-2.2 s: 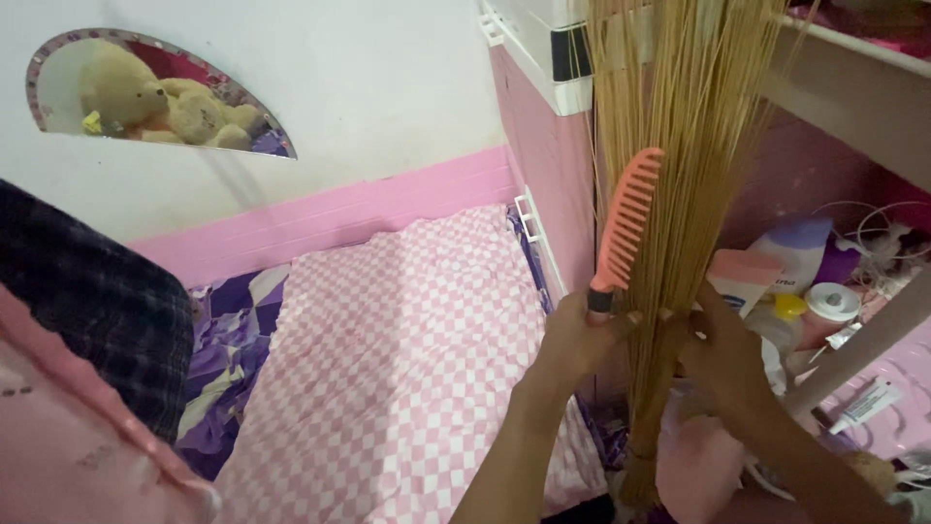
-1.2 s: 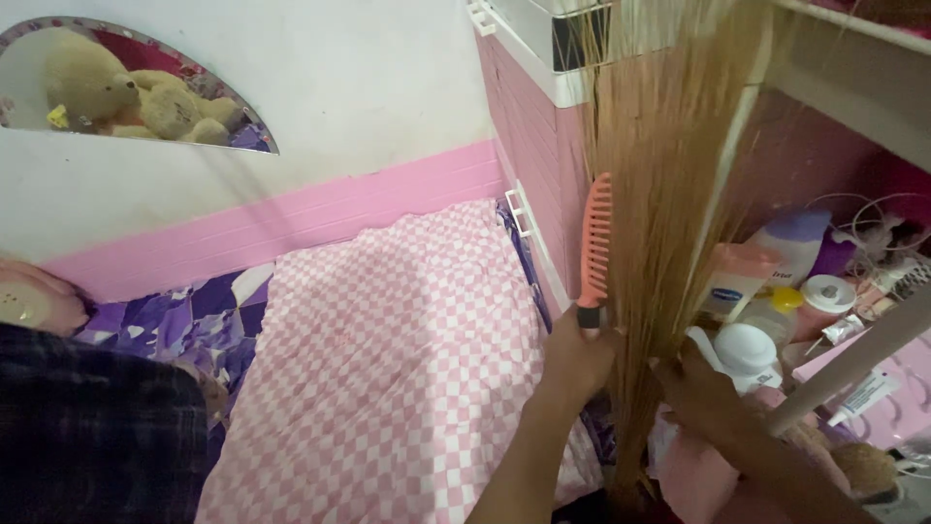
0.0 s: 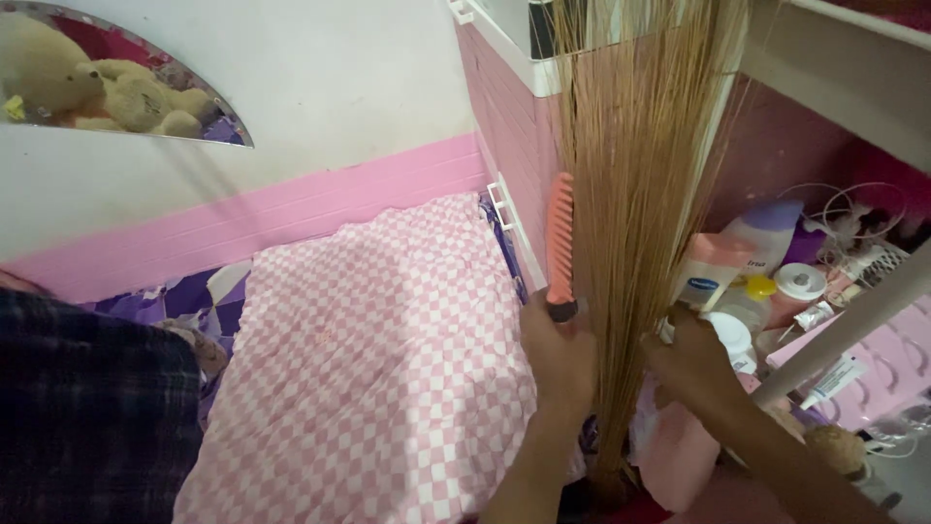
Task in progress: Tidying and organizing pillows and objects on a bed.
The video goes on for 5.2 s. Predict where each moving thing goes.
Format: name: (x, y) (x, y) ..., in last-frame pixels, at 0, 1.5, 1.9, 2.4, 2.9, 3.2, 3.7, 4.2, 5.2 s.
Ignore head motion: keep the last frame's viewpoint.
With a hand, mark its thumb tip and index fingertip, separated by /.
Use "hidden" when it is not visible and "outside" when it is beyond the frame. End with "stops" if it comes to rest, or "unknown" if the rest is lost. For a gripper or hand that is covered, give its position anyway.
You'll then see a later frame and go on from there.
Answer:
salmon wide-tooth comb: (560, 247) (612, 255) (684, 267) (783, 245) (888, 218) (915, 198) outside (909, 208) (896, 171)
left hand: (581, 306)/(563, 292) (641, 326)/(646, 306) (686, 323)/(662, 274) (708, 339)/(648, 259) (665, 283)/(654, 270) (676, 286)/(673, 270) (679, 298)/(651, 269) (711, 284)/(687, 260) (685, 266)/(695, 229)
right hand: (645, 332)/(656, 317) (614, 319)/(619, 290) (662, 317)/(665, 292) (736, 291)/(745, 264) (845, 268)/(859, 237) (882, 248)/(895, 220) (909, 236)/(916, 212) (886, 235)/(900, 218) (865, 213)/(860, 190)

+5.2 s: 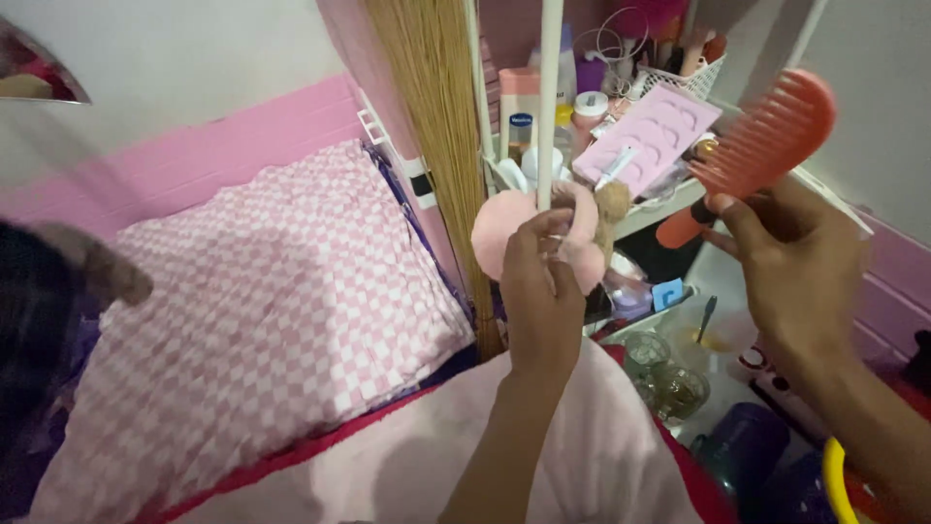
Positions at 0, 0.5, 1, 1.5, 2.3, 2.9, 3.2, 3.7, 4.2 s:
salmon wide-tooth comb: (754, 153) (726, 158) (724, 130) (724, 143) (742, 147) (746, 166) (740, 161) (746, 167) (755, 179)
left hand: (552, 260)/(561, 217) (548, 254)/(565, 236) (554, 258)/(577, 237) (546, 246)/(560, 211) (585, 295)/(609, 270) (601, 289)/(631, 275) (602, 291)/(633, 275) (602, 292)/(632, 283) (606, 299)/(635, 292)
right hand: (724, 199)/(721, 174) (717, 208)/(709, 183) (719, 178)/(709, 165) (721, 189)/(718, 171) (736, 187)/(734, 171) (738, 192)/(738, 189) (744, 194)/(732, 188) (761, 196)/(744, 187) (757, 206)/(742, 202)

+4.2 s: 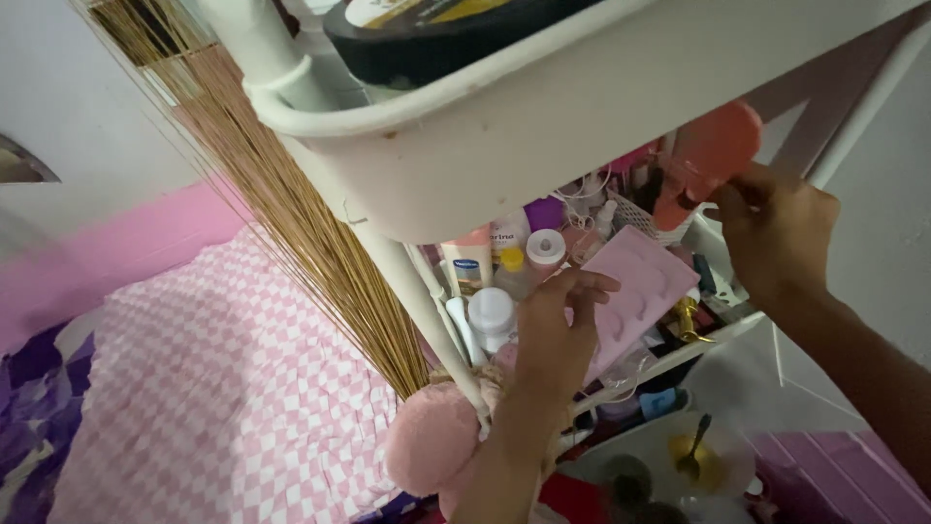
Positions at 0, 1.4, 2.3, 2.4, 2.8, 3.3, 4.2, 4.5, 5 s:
salmon wide-tooth comb: (710, 160) (713, 230) (701, 215) (716, 216) (716, 216) (716, 216) hidden hidden hidden
left hand: (583, 296)/(611, 286) (582, 313)/(602, 298) (568, 311)/(590, 296) (571, 314)/(585, 283) (566, 331)/(573, 301) (562, 378)/(569, 354) outside outside outside
right hand: (726, 185)/(712, 182) (738, 264)/(741, 259) (709, 272)/(733, 237) (704, 268)/(743, 226) (678, 296)/(689, 250) (595, 373)/(593, 312) (367, 521)/(343, 465) outside outside

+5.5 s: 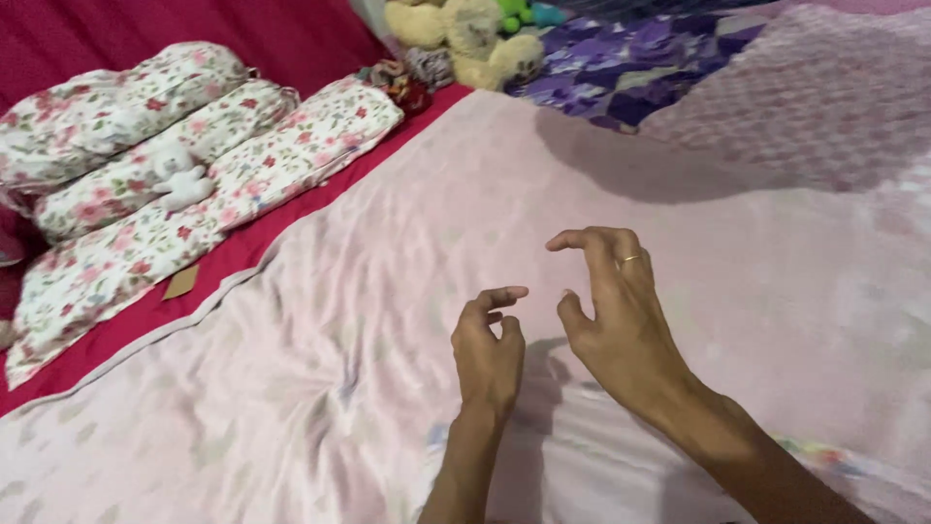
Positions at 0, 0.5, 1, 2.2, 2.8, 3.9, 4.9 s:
left hand: (505, 322)/(519, 294) (437, 279)/(444, 254) (366, 252)/(371, 233) (355, 163)/(355, 153) (343, 166)/(337, 159) (305, 185)/(301, 180) (272, 226)/(268, 223)
right hand: (570, 302)/(556, 243) (483, 254)/(470, 218) (404, 219)/(397, 192) (377, 132)/(367, 119) (374, 122)/(362, 109) (330, 152)/(321, 145) (302, 191)/(290, 187)

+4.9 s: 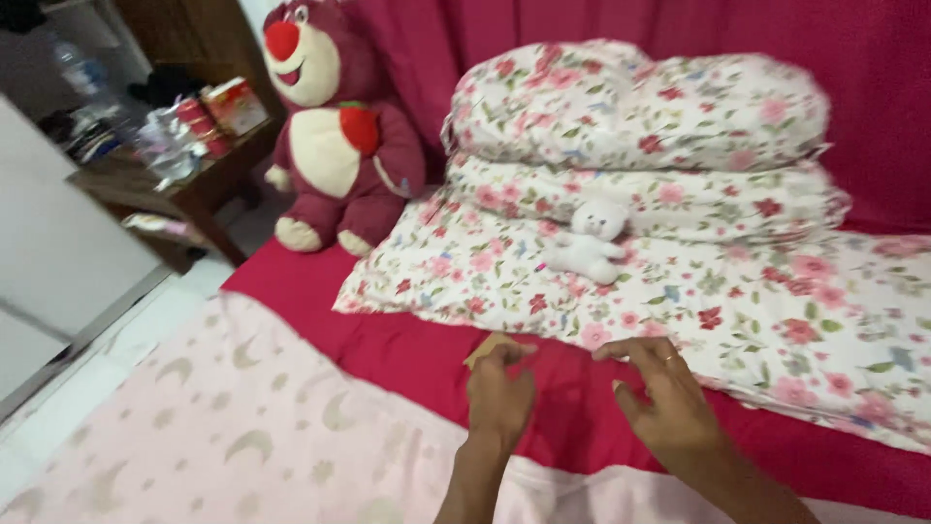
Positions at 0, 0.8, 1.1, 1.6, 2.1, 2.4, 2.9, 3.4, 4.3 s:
pink moon-patterned blanket: (320, 458) (320, 458) outside outside outside stops
small brown cardboard piece: (487, 346) (487, 346) (487, 346) (487, 346) (487, 346) (487, 346) (487, 346) (487, 346) (466, 354)
left hand: (523, 370)/(526, 351) (513, 465)/(505, 461) (517, 480)/(510, 480) (503, 459)/(483, 457) (524, 439)/(511, 434) (519, 433)/(517, 426) (473, 398)/(471, 390) (459, 375)/(456, 375) (450, 388)/(447, 378)
right hand: (619, 386)/(606, 356) (574, 474)/(550, 457) (565, 519)/(549, 510) (568, 514)/(553, 488) (600, 481)/(588, 456) (596, 469)/(583, 443) (541, 441)/(527, 422) (529, 439)/(514, 415) (532, 391)/(521, 356)

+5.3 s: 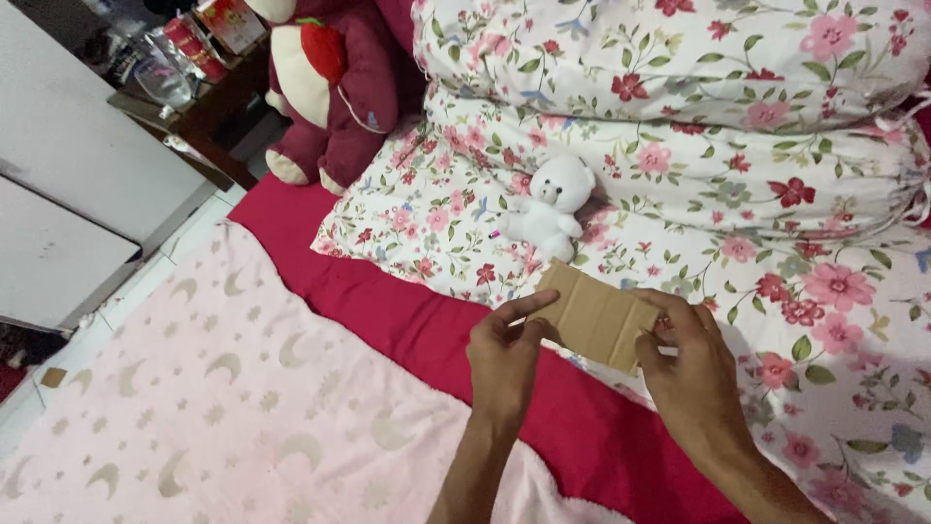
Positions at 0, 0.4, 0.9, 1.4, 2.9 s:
small brown cardboard piece: (594, 316) (658, 274) (691, 231) (689, 204) (774, 193)
left hand: (533, 324)/(549, 295) (604, 271)/(619, 238) (645, 206)/(652, 172) (658, 160)/(674, 132) (723, 153)/(736, 147)
right hand: (642, 334)/(644, 295) (711, 308)/(714, 273) (747, 272)/(763, 246) (725, 242)/(727, 243) (829, 246)/(831, 248)

